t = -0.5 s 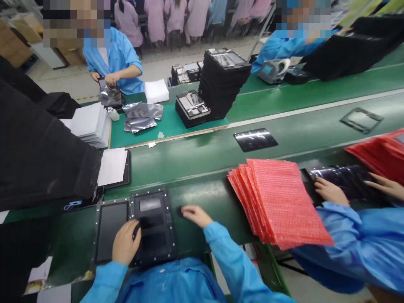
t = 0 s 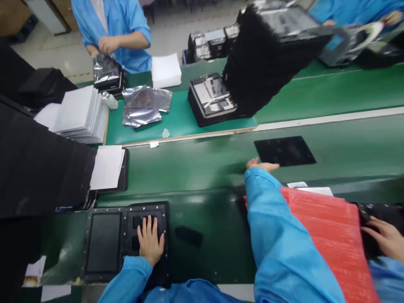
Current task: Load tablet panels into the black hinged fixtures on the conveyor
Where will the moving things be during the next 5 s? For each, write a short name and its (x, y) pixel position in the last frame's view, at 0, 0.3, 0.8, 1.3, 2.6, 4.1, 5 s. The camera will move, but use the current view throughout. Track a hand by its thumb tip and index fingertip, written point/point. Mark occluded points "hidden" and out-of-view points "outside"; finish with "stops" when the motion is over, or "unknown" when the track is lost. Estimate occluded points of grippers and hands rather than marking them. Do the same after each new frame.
black hinged fixture: (126, 242) (126, 241) (124, 245) (116, 252) (128, 244) (129, 241) (112, 255)
glossy black tablet panel: (285, 151) (285, 151) (251, 161) (158, 238) (148, 240) (151, 237) (133, 247)
left hand: (159, 235)/(155, 221) (162, 239)/(156, 224) (162, 234)/(157, 218) (103, 278)/(112, 270) (132, 271)/(127, 245) (142, 295)/(150, 287) (83, 248)/(84, 238)
right hand: (269, 155)/(259, 160) (256, 152)/(261, 161) (245, 169)/(243, 173) (160, 296)/(167, 284) (161, 269)/(170, 244) (147, 223)/(142, 214) (109, 275)/(118, 269)

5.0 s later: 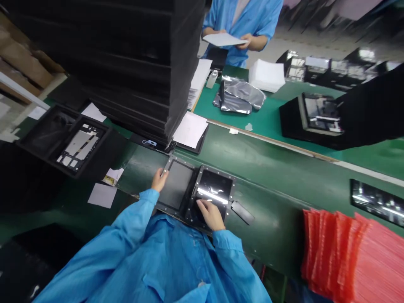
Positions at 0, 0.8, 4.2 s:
black hinged fixture: (193, 191) (220, 205) outside
left hand: (168, 176)/(165, 170) (207, 237)/(203, 221) outside
right hand: (197, 201)/(194, 203) (234, 204)/(239, 216) outside

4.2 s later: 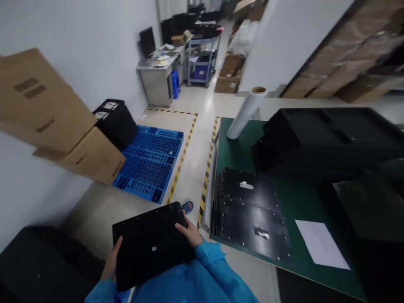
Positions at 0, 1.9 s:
black hinged fixture: (153, 244) (242, 162)
left hand: (122, 234)/(130, 232) (234, 153)/(230, 152)
right hand: (175, 221)/(175, 213) (262, 164)/(264, 170)

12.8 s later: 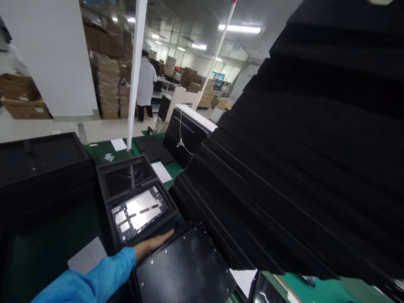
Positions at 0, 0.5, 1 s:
black hinged fixture: hidden (178, 286) outside

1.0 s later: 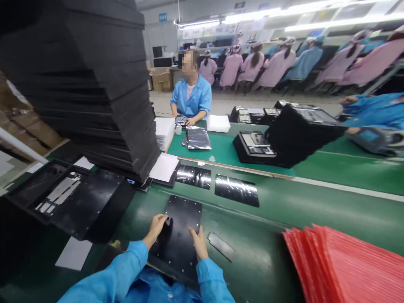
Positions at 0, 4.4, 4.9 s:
black hinged fixture: (179, 236) (170, 226) (164, 222)
glossy black tablet panel: hidden (187, 238) (186, 228)
right hand: (189, 224)/(193, 218) (197, 234)/(194, 235) (195, 226)/(198, 225)

